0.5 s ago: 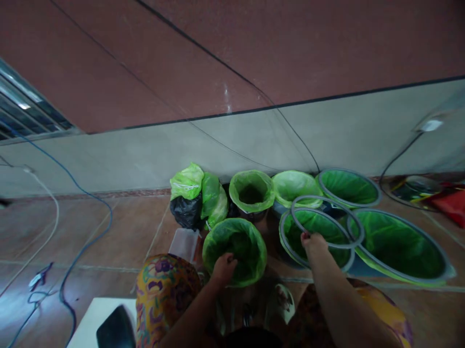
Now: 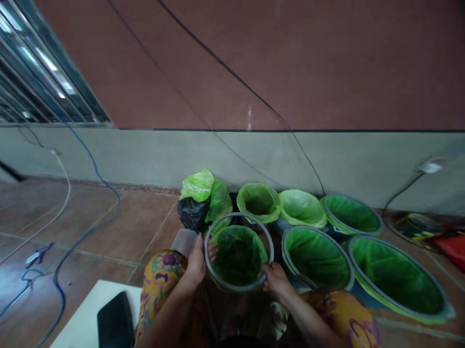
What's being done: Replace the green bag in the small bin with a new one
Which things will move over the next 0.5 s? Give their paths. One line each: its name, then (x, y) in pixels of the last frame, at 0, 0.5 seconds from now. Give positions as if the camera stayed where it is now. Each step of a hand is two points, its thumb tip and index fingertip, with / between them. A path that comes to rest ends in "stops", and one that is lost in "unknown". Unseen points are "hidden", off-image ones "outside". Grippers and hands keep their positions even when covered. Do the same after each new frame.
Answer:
left hand: (204, 238)/(213, 241) (214, 259)/(213, 257)
right hand: (262, 264)/(263, 268) (266, 258)/(265, 253)

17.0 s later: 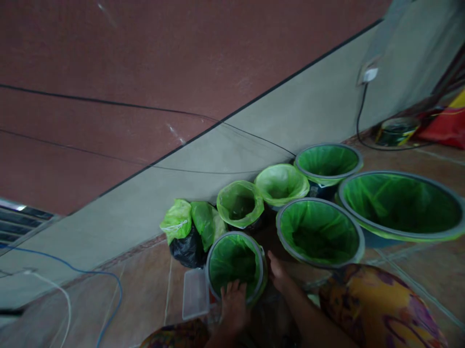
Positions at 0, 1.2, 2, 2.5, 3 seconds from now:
left hand: (247, 300)/(247, 286) (235, 309)/(238, 309) (254, 284)/(250, 271) (249, 303)/(253, 297) (236, 306)/(241, 307)
right hand: (264, 252)/(260, 257) (262, 257)/(258, 260) (256, 263)/(255, 265) (267, 251)/(261, 253) unknown

